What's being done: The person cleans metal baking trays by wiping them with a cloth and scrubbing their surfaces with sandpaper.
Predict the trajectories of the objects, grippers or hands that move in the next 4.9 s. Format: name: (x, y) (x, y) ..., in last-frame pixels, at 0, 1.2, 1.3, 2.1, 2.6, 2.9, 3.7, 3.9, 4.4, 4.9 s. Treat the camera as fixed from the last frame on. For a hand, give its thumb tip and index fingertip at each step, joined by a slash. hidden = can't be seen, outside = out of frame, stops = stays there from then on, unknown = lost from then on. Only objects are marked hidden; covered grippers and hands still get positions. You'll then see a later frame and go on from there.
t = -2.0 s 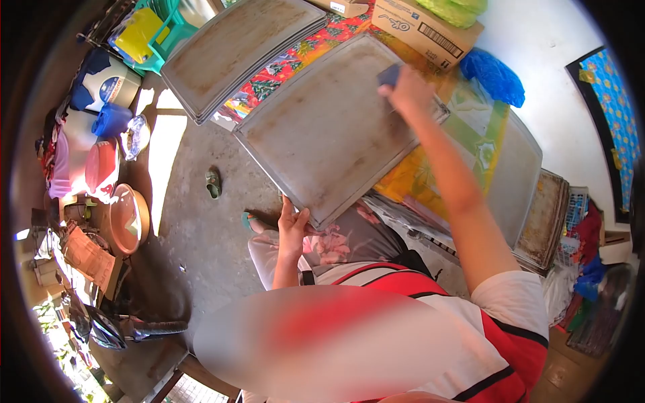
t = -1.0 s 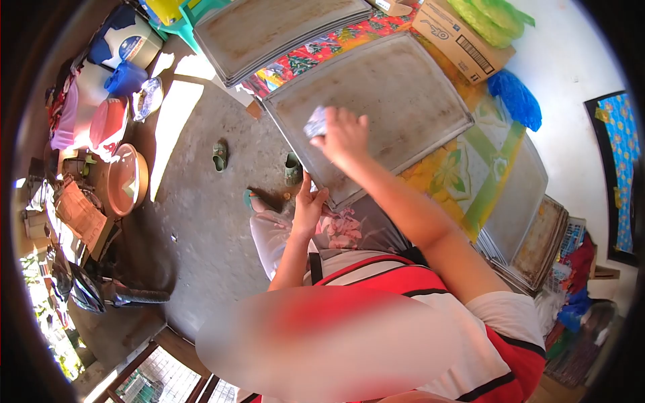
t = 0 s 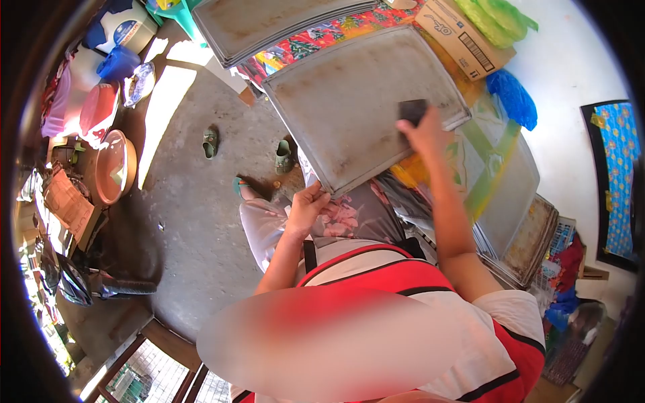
dark square of sandpaper: (412, 112) (365, 113) (432, 104) (442, 108) (418, 96) (391, 102) (299, 113) (366, 61) (363, 67) (420, 43)
left hand: (328, 195)/(330, 183) (327, 206)/(329, 184) (328, 203)/(333, 185) (329, 198)/(332, 185) (329, 198)/(324, 179) (329, 197)/(324, 178) (330, 198)/(324, 180) (330, 197)/(328, 182) (329, 197)/(308, 166) (328, 197)/(301, 163)
right hand: (401, 125)/(427, 110) (354, 131)/(383, 104) (411, 116)/(443, 101) (435, 117)/(464, 105) (414, 110)/(437, 89) (394, 115)/(416, 89) (308, 125)/(322, 91) (346, 75)/(372, 59) (353, 80)/(375, 63) (411, 48)/(435, 41)

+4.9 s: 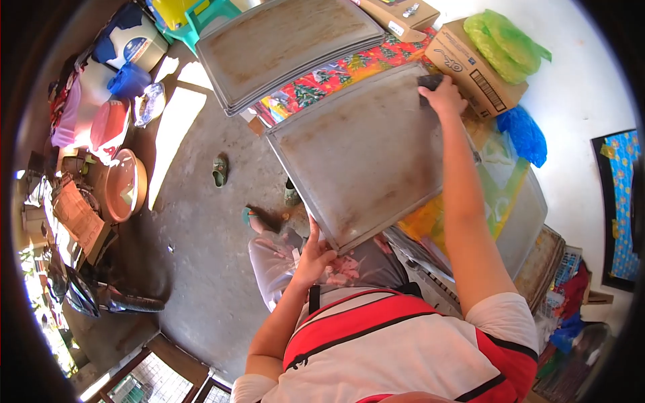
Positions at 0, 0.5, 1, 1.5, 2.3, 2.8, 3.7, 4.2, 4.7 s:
dark square of sandpaper: (429, 85) (274, 145) (257, 151) (313, 136) (398, 138) (461, 151) (467, 137) (412, 164) (477, 138)
left hand: (333, 253)/(307, 217) (333, 253)/(308, 216) (333, 251)/(309, 216) (333, 252)/(309, 215) (334, 253)/(310, 216) (334, 253)/(311, 216) (333, 252)/(309, 215) (333, 253)/(310, 216) (332, 234)/(304, 206)
right hand: (420, 90)/(444, 81) (280, 156)/(287, 123) (262, 159)/(263, 125) (313, 151)/(329, 118) (394, 156)/(413, 128) (450, 157)/(475, 146) (452, 149)/(474, 129) (407, 177)/(427, 146) (462, 148)/(488, 130)

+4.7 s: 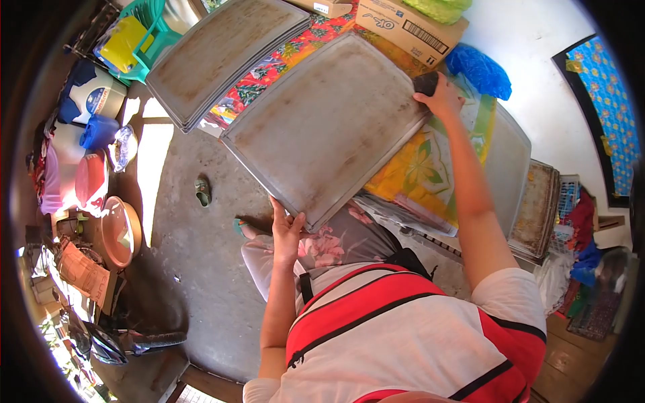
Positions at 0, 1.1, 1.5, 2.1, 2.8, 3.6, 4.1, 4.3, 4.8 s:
dark square of sandpaper: (426, 85) (335, 135) (330, 133) (380, 55) (373, 47) (271, 98) (245, 115) (240, 123) (322, 114)
left hand: (302, 214)/(271, 195) (302, 216)/(271, 196) (301, 217)/(270, 196) (301, 216)/(271, 196) (301, 216)/(271, 198) (301, 216)/(271, 197) (302, 215)/(272, 196) (302, 216)/(272, 195) (304, 235)/(301, 216)
right hand: (413, 98)/(436, 73) (337, 152)/(343, 119) (335, 149)/(343, 116) (368, 69)/(384, 48) (362, 59)/(382, 40) (276, 117)/(273, 84) (252, 132)/(245, 100) (247, 142)/(241, 106) (310, 136)/(320, 104)

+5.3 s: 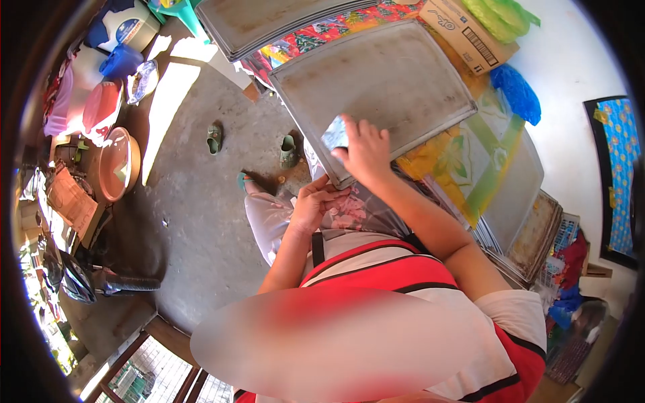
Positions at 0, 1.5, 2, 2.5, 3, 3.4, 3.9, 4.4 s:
metal baking tray: (368, 99) (376, 97) (380, 89) (386, 89) (411, 19) (354, 6) outside outside
dark square of sandpaper: (337, 134) (332, 147) (460, 118) (469, 123) (485, 124) (465, 87) (434, 19) (378, 4)
left hand: (332, 195)/(338, 174) (320, 196)/(322, 172) (345, 193)/(340, 153) (361, 176)/(377, 156) (318, 16)/outside outside outside outside
right hand: (343, 144)/(355, 111) (332, 164)/(352, 124) (457, 110)/(475, 110) (471, 116)/(481, 118) (487, 116)/(493, 118) (464, 80)/(473, 82) (419, 13)/(440, 19) (365, 11)/(392, 5)

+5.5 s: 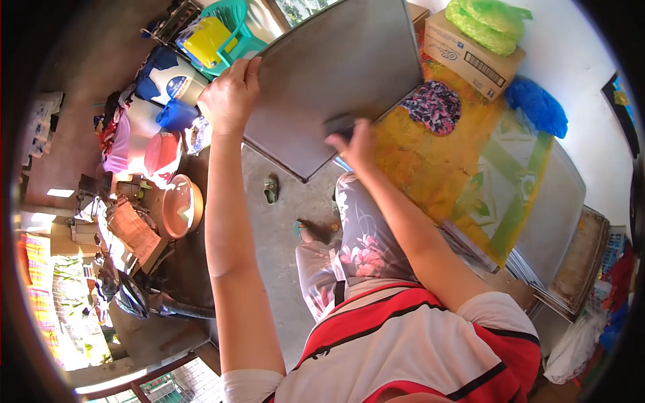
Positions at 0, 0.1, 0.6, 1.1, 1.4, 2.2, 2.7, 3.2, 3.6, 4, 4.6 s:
metal baking tray: (331, 89) (330, 89) (322, 83) (316, 78) (313, 86) (326, 87) (317, 94) (321, 86) (324, 71) (310, 76) (300, 83)
dark square of sandpaper: (340, 128) (371, 113) (406, 77) (400, 28) (320, 44) (258, 136) (434, 156) (443, 165) stops
pink and black patterned cloth: (432, 107) (432, 107) (432, 107) (432, 107) (432, 107) (432, 107) (432, 107) (435, 99) (287, 72) outside (389, 75)
left hand: (258, 58)/(246, 68) (261, 57)/(249, 66) (245, 66)/(237, 74) (248, 66)/(238, 77) (251, 59)/(244, 75) (261, 57)/(255, 68) (255, 85)/(238, 90) (260, 69)/(242, 81) (260, 55)/(245, 71) (247, 81)/(232, 91) (232, 93)/(220, 103)
right hand: (327, 141)/(351, 122) (346, 123)/(372, 113) (395, 81)/(422, 77) (382, 33)/(407, 33) (318, 58)/(349, 36) (272, 136)/(290, 108) (425, 149)/(447, 134) (416, 99)/(430, 86) (303, 95)/(313, 54) (370, 5)/outside (397, 69)/(410, 68)

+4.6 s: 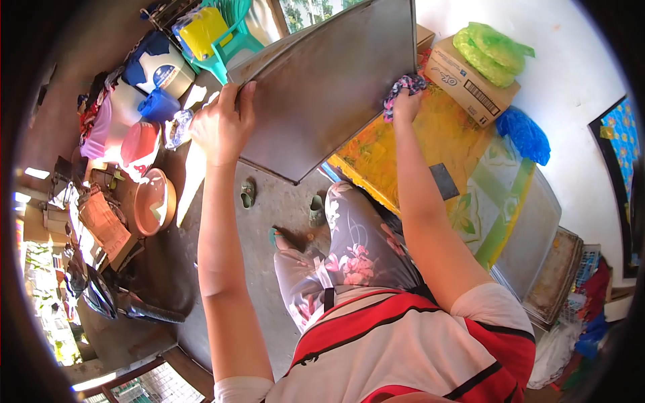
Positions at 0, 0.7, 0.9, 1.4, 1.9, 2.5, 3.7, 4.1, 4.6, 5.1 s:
metal baking tray: (324, 89) (326, 95) (324, 92) (330, 87) (319, 100) (318, 96) (331, 99) (373, 127) (373, 147) (369, 166)
pink and black patterned cloth: (403, 95) (321, 181) (390, 128) (411, 65) (346, 47) (292, 187) (320, 196) (440, 147) (363, 190) (371, 234)
left hand: (252, 85)/(235, 94) (258, 81)/(241, 95) (258, 77)/(240, 91) (266, 73)/(248, 88) (274, 68)/(255, 89) (258, 65)/(252, 74) (276, 70)/(261, 75) (314, 162)/(307, 159) (329, 205)/(329, 203) (344, 238)/(343, 240)
right hand: (403, 88)/(413, 88) (327, 180)/(333, 160) (393, 120)/(404, 113) (419, 50)/(413, 52) (341, 42)/(358, 21) (294, 201)/(284, 182) (333, 195)/(321, 179) (446, 155)/(464, 128) (376, 196)/(372, 165) (377, 222)/(375, 205)

